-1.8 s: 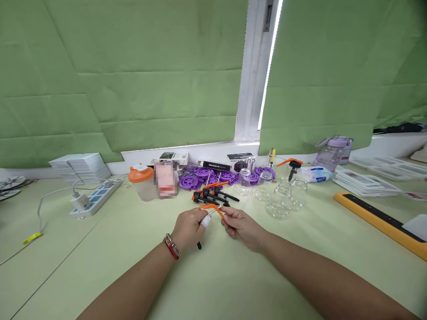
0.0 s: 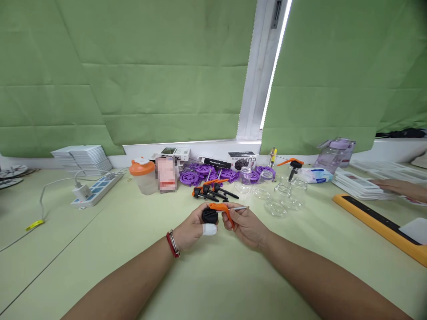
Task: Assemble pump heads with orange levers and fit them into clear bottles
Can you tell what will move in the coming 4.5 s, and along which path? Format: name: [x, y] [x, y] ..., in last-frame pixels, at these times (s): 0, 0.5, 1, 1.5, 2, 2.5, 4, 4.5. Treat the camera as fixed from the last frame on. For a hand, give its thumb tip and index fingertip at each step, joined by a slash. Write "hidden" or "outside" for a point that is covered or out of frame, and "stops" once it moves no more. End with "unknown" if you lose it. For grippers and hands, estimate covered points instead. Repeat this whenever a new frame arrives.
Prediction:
black pump head with metal spout: [209, 216] [211, 220] [211, 222] [184, 197] [188, 203] [194, 206] [218, 230] [217, 226]
orange lever: [221, 208] [219, 211] [215, 214] [192, 190] [196, 196] [202, 199] [219, 222] [213, 221]
small metal pin: [200, 218] [200, 218] [200, 218] [200, 218] [202, 232] hidden hidden hidden
left hand: [218, 229]/[219, 211] [218, 237]/[225, 213] [210, 211]/[222, 213] [182, 187]/[186, 191] [187, 192]/[191, 197] [194, 196]/[198, 201] [218, 216]/[227, 222] [215, 212]/[223, 213]
right hand: [229, 208]/[222, 206] [228, 222]/[215, 211] [223, 222]/[213, 209] [214, 227]/[206, 214] [213, 249]/[210, 250] [209, 268]/[210, 272] [220, 216]/[220, 217] [219, 233]/[210, 225]

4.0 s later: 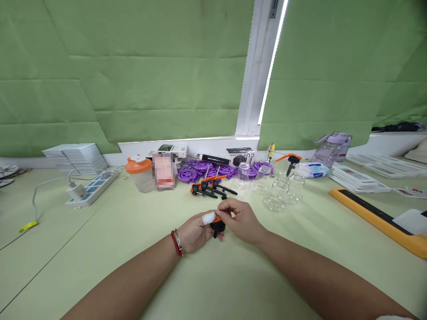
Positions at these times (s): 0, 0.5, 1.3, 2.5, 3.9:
black pump head with metal spout: [218, 227] [215, 223] [199, 206] [197, 204] [196, 207]
orange lever: [218, 219] [212, 218] [203, 198] [201, 194] [201, 199]
black pump tube: [224, 196] [224, 196] [228, 202] [221, 211] [216, 217]
left hand: [217, 213]/[226, 219] [214, 209]/[222, 210] [208, 203]/[206, 205] [208, 211]/[203, 199] [208, 216]/[202, 205]
right hand: [219, 213]/[219, 214] [219, 230]/[209, 223] [229, 197]/[229, 196] [222, 214]/[218, 214] [219, 221]/[212, 217]

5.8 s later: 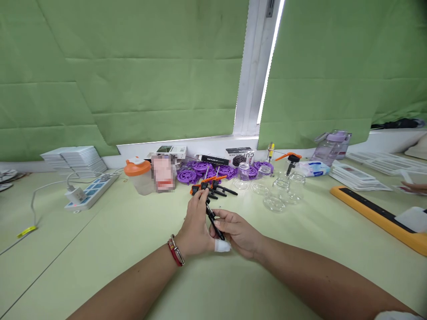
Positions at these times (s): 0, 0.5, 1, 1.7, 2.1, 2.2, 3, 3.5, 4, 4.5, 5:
black pump head with metal spout: [207, 204] [207, 205] [204, 213] [207, 219] [207, 220] [207, 220] [207, 220] [208, 221] [208, 221] [208, 222] [204, 222]
left hand: [225, 244]/[209, 190] [223, 235]/[210, 194] [221, 236]/[209, 200] [220, 241]/[213, 209] [220, 243]/[213, 211] [220, 244]/[213, 211] [220, 245]/[214, 214] [220, 248]/[215, 214] [221, 249]/[215, 215] [220, 249]/[215, 215] [214, 242]/[213, 217]
right hand: [215, 222]/[206, 214] [215, 220]/[207, 218] [226, 201]/[223, 200] [224, 211]/[224, 213] [218, 227]/[213, 227] [218, 227]/[212, 231] [216, 228]/[207, 231] [217, 230]/[210, 234] [214, 231]/[211, 234] [217, 229]/[214, 235] [215, 230]/[208, 229]

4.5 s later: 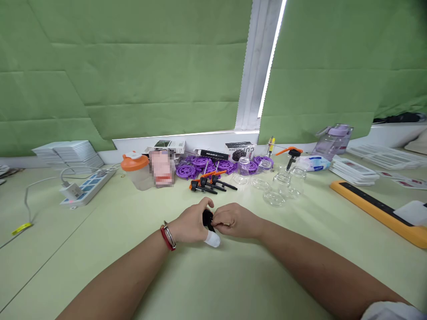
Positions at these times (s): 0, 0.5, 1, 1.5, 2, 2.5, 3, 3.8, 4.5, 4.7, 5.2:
black pump head with metal spout: [207, 218] [204, 218] [211, 236] [211, 237] [211, 236] [210, 237] [210, 235] stops
left hand: [220, 245]/[214, 210] [214, 238]/[213, 212] [213, 229]/[216, 221] [213, 230]/[217, 222] [213, 229]/[216, 222] [213, 229]/[217, 222] [212, 226]/[218, 220] [211, 222]/[217, 220] stops
right hand: [217, 224]/[214, 230] [215, 226]/[207, 225] [215, 231]/[212, 230] [211, 234]/[211, 232] [211, 233]/[211, 232] [210, 235]/[214, 232] [212, 235]/[213, 228] [212, 232]/[215, 225] stops

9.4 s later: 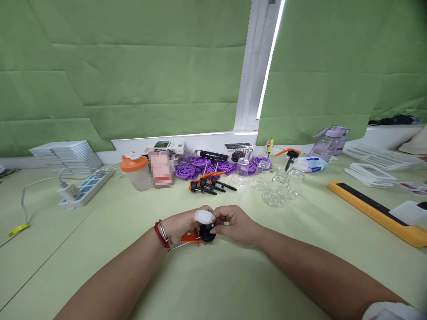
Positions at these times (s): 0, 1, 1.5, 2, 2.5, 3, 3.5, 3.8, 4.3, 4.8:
black pump head with metal spout: [207, 233] [207, 233] [206, 224] [202, 195] [192, 208] [174, 200] [177, 198] [187, 201] [191, 203] [196, 203]
orange lever: [189, 237] [190, 237] [191, 232] [203, 200] [195, 200] [178, 193] [183, 193] hidden hidden hidden
black pump tube: hidden hidden hidden [219, 217] [207, 216] [197, 203] [197, 205] [198, 204] [203, 208] [206, 206]
assembled pump with orange lever: [193, 186] [193, 186] [193, 186] [193, 186] [193, 186] [193, 186] [193, 186] [190, 192] [195, 196] [198, 196]
assembled pump with orange lever: [203, 182] [203, 182] [203, 182] [203, 182] [203, 182] [203, 182] [205, 189] [209, 194] [212, 197] [215, 196]
assembled pump with orange lever: [214, 180] [214, 180] [214, 180] [214, 180] [214, 180] [214, 180] [216, 186] [218, 189] stops
left hand: [214, 221]/[212, 222] [213, 220]/[213, 223] [215, 218]/[212, 215] [216, 222]/[202, 183] [202, 207]/[196, 191] [183, 194]/[177, 194] [186, 197]/[179, 192] [188, 200]/[192, 186] [195, 204]/[198, 193] [198, 206]/[202, 192]
right hand: [210, 234]/[211, 227] [210, 233]/[210, 225] [212, 224]/[214, 217] [214, 214]/[218, 218] [209, 219]/[209, 217] [207, 199]/[205, 183] [220, 198]/[212, 196] [220, 200]/[212, 199] [223, 201]/[210, 202] [221, 201]/[212, 205]

